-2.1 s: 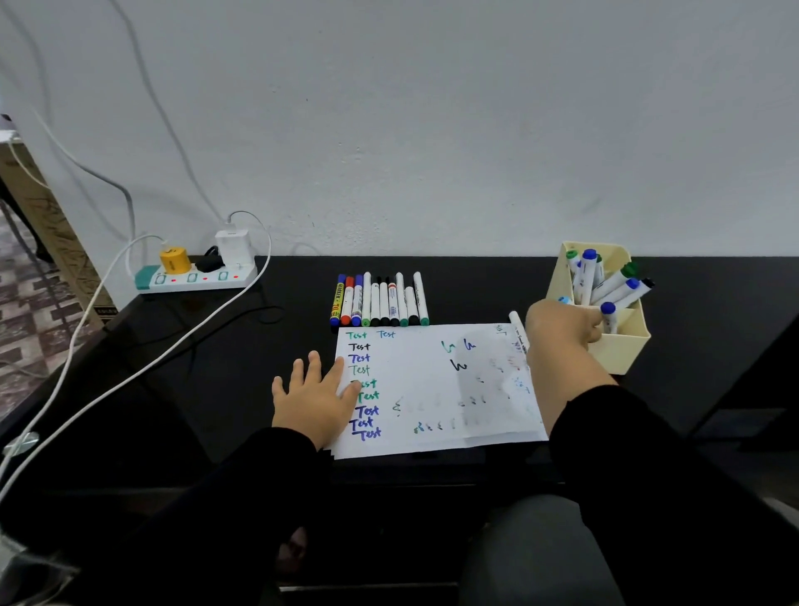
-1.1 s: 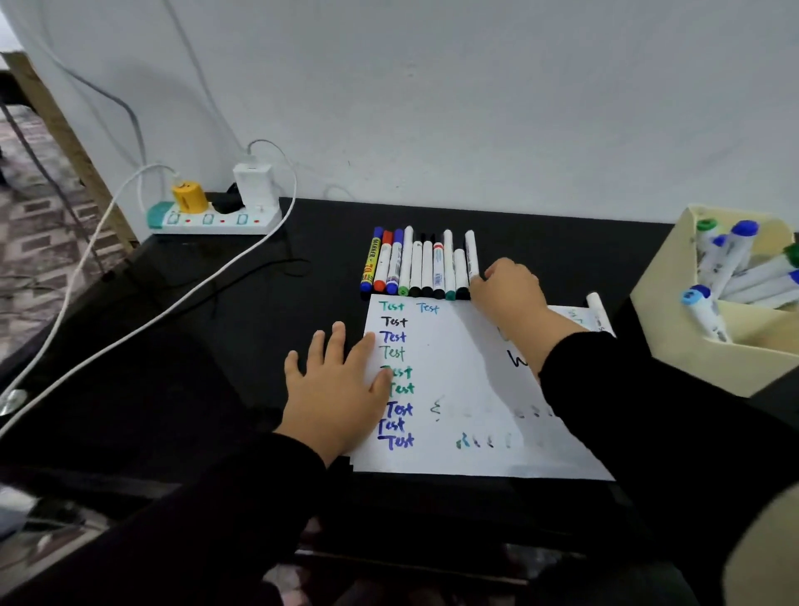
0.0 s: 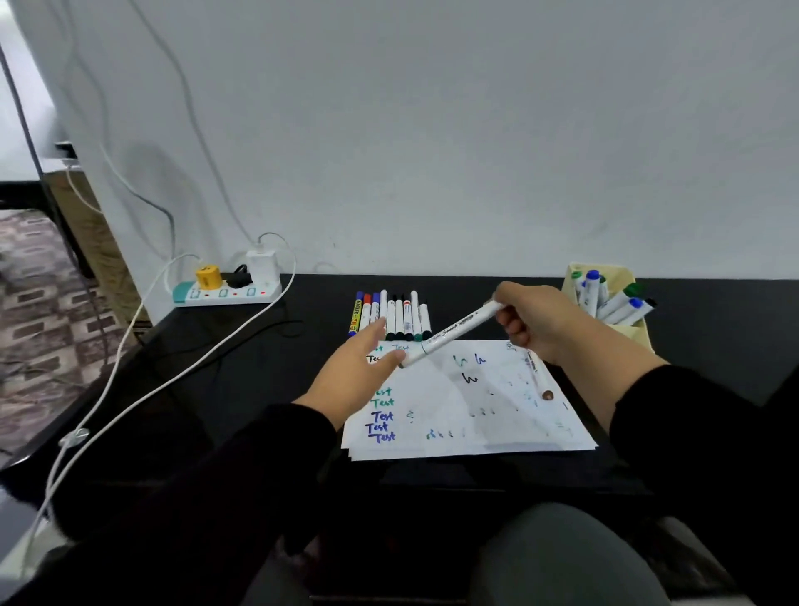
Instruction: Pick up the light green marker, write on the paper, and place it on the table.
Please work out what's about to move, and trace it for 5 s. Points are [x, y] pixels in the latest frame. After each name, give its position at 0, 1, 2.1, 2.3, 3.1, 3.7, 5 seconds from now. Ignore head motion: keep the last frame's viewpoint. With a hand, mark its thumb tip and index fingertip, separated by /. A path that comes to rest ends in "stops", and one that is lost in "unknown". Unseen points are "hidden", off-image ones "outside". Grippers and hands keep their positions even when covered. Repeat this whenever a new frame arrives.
white marker with green ends and printed label: [454, 331] [450, 303] [455, 313] [452, 324] [442, 334] [446, 333] [454, 304]
left hand: [403, 345]/[384, 314] [409, 344]/[412, 350] [363, 370]/[357, 357] [363, 372]/[359, 359] [366, 373]/[362, 362] [367, 373]/[363, 361] [377, 343]/[375, 334]
right hand: [494, 301]/[489, 309] [408, 319]/[417, 326] [415, 311]/[431, 325] [415, 319]/[430, 332] [408, 334]/[423, 343] [418, 336]/[430, 343] [411, 307]/[429, 316]

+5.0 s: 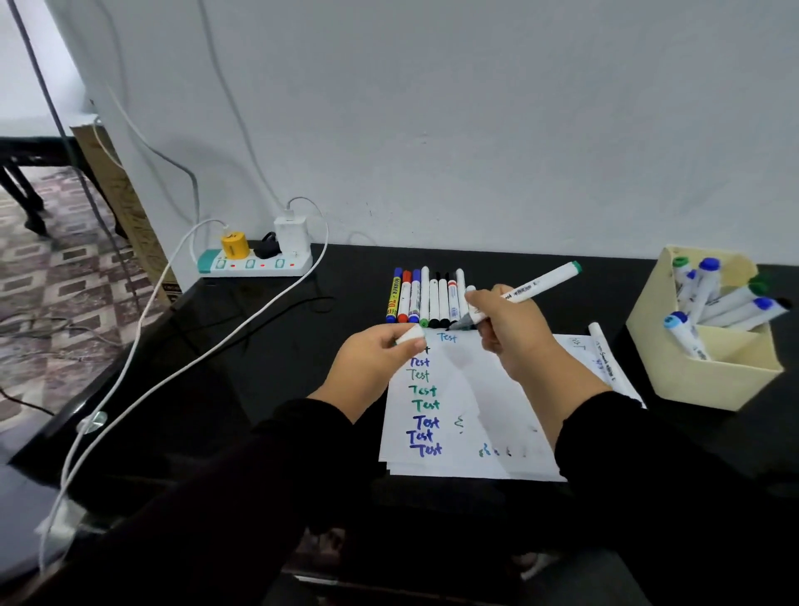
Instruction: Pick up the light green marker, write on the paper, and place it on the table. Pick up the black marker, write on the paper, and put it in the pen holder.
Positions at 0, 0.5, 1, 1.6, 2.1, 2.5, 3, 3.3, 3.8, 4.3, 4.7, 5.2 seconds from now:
white marker with green ends and printed label: [521, 294] [541, 296] [564, 287] [545, 307] [565, 349] [583, 351] stops
black whiteboard marker: [472, 297] [472, 297] [472, 297] [472, 297] [472, 297] [472, 297] [472, 297] [472, 297] [474, 300] [489, 297] [514, 329] [518, 331]
left hand: [424, 336]/[420, 324] [475, 332]/[475, 320] [472, 311]/[482, 317] [417, 348]/[383, 325] [409, 374]/[379, 343] [409, 374]/[379, 342] [408, 374]/[379, 343] [409, 374]/[380, 342] [408, 372]/[381, 340] [405, 375]/[379, 345] [442, 356]/[414, 311] [480, 347]/[478, 334]
right hand: [465, 294]/[491, 307] [469, 285]/[500, 300] [495, 270]/[535, 292] [514, 292]/[509, 292] [544, 382]/[549, 334] [584, 361]/[578, 334] [581, 368]/[581, 354] [541, 337]/[546, 327] [480, 310]/[485, 320] [487, 304]/[495, 311] [552, 316]/[530, 341] [527, 281]/[525, 314]

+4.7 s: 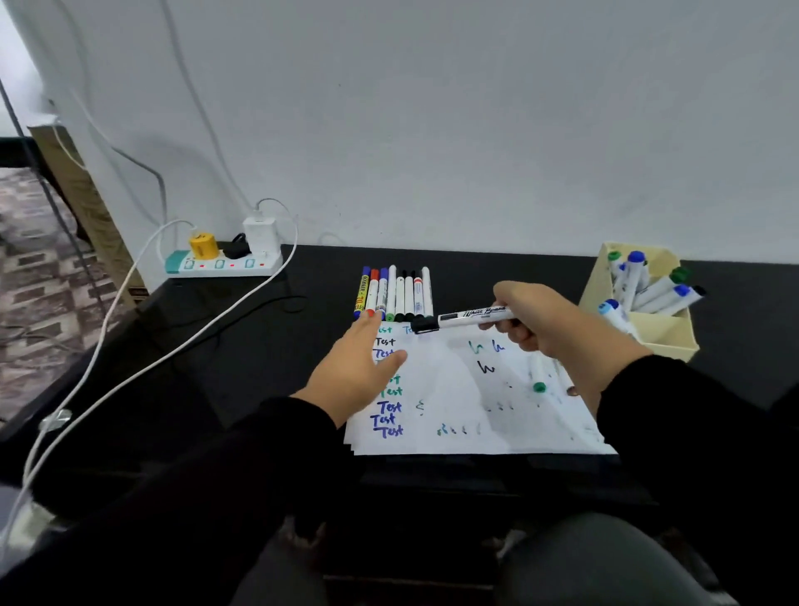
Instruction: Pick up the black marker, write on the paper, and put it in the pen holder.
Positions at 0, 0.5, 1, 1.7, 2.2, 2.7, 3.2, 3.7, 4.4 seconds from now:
black whiteboard marker: [467, 317] [468, 319] [465, 313] [462, 290] [435, 297] [478, 306] [452, 309] [443, 318] [448, 319]
left hand: [403, 345]/[377, 304] [433, 333]/[433, 322] [443, 349]/[434, 348] [438, 329]/[440, 348] [416, 329]/[416, 347] [397, 354]/[388, 369] [368, 344]/[363, 338] [371, 350]/[364, 334] [372, 351]/[364, 338]
right hand: [501, 305]/[482, 329] [476, 272]/[474, 302] [441, 300]/[452, 315] [439, 299]/[441, 302] [412, 300]/[409, 302] [457, 284]/[466, 310] [427, 301]/[442, 318] [418, 310]/[434, 323] [426, 314]/[445, 325]

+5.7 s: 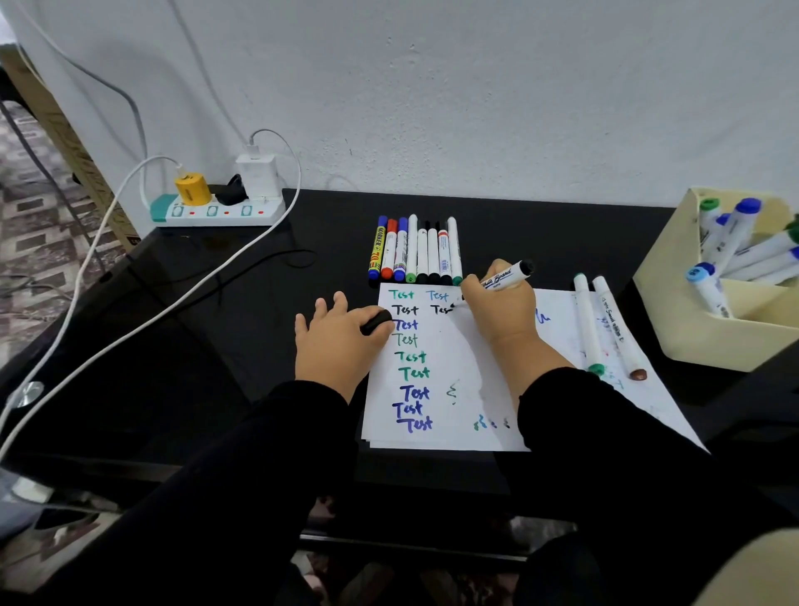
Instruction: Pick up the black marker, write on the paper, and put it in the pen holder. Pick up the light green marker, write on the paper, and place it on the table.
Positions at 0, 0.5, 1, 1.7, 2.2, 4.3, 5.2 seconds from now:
black whiteboard marker: [497, 281] [500, 269] [534, 241] [580, 241] [571, 248] [733, 297] [718, 296]
left hand: [391, 317]/[381, 301] [387, 312]/[380, 294] [451, 297]/[447, 266] [496, 285]/[497, 266] [483, 277]/[499, 265] [398, 343]/[374, 311] [399, 340]/[378, 304]
right hand: [474, 279]/[489, 289] [470, 269]/[483, 285] [493, 232]/[525, 248] [505, 217]/[555, 247] [527, 218]/[556, 249] [670, 274]/[716, 273] [473, 262]/[476, 268]

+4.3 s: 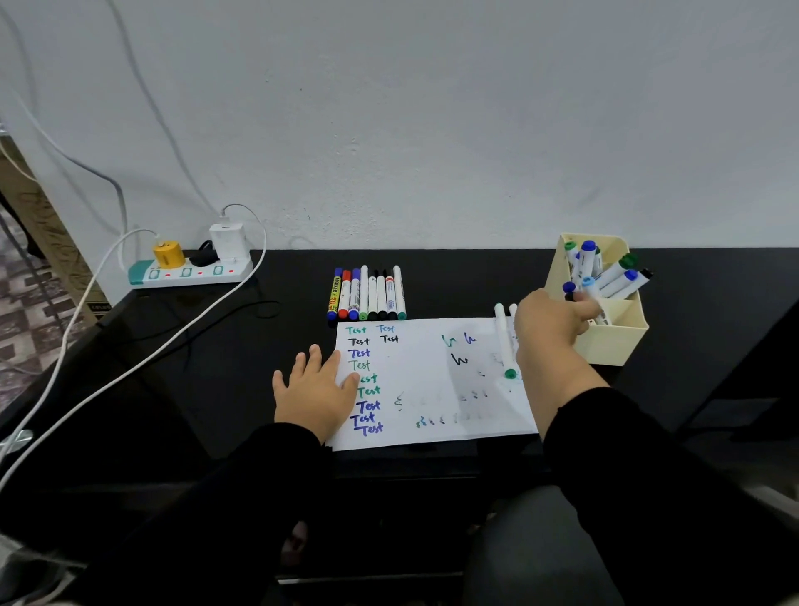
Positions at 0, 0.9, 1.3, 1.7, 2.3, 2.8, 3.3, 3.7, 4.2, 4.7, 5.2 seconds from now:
plain white marker with green ends: [399, 291] [399, 291] [389, 284] [390, 283] [404, 277] [434, 305] [420, 303] [422, 299] [427, 290] [424, 312] [419, 320]
left hand: [354, 368]/[333, 345] [355, 366]/[336, 339] [354, 369]/[335, 340] [354, 368]/[335, 340] [353, 369]/[335, 341] [387, 338]/[366, 298] [398, 332]/[399, 316] [389, 334]/[392, 344] [358, 342]/[349, 326] [351, 361]/[347, 347] [351, 361]/[350, 351]
right hand: [546, 296]/[579, 294] [412, 300]/[413, 303] [398, 305]/[402, 304] [409, 301]/[413, 309] [419, 296]/[424, 298] [473, 290]/[451, 299] [400, 295]/[402, 317] [403, 303]/[404, 315] [400, 283]/[400, 297] [405, 313]/[422, 325] [398, 320]/[417, 329]

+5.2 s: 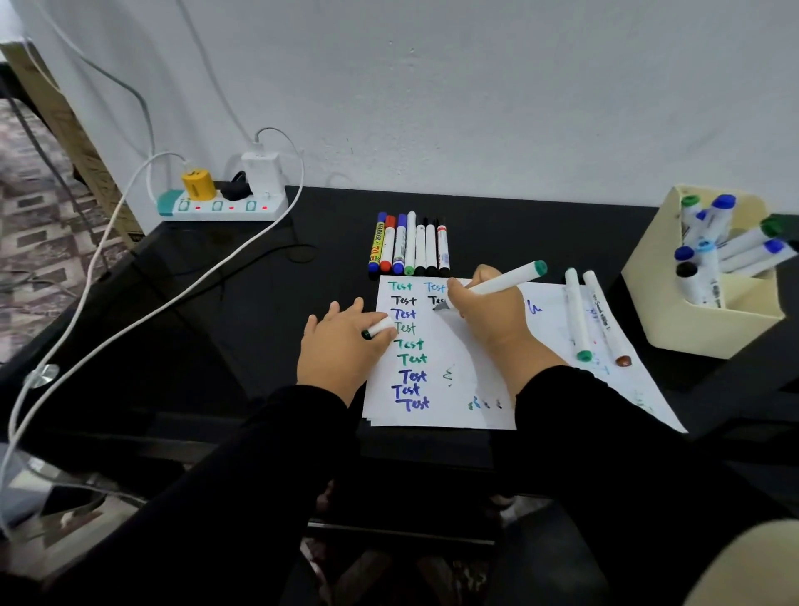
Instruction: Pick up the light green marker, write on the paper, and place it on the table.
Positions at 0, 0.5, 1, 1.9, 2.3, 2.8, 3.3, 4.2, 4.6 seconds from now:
plain white marker with green ends: [493, 285] [501, 283] [505, 283] [515, 270] [535, 237] [562, 235] [564, 227] [460, 296] [540, 304]
left hand: [394, 322]/[393, 310] [393, 322]/[390, 307] [393, 322]/[390, 308] [393, 320]/[389, 306] [441, 301]/[436, 283] [492, 296]/[494, 263] [477, 256]/[492, 271] [398, 265]/[409, 234] [389, 320]/[358, 289]
right hand: [453, 279]/[475, 292] [468, 285]/[486, 292] [474, 288]/[490, 292] [473, 272]/[493, 281] [478, 231]/[506, 248] [484, 227]/[533, 251] [496, 210]/[561, 232] [473, 309]/[469, 312] [544, 316]/[570, 248]

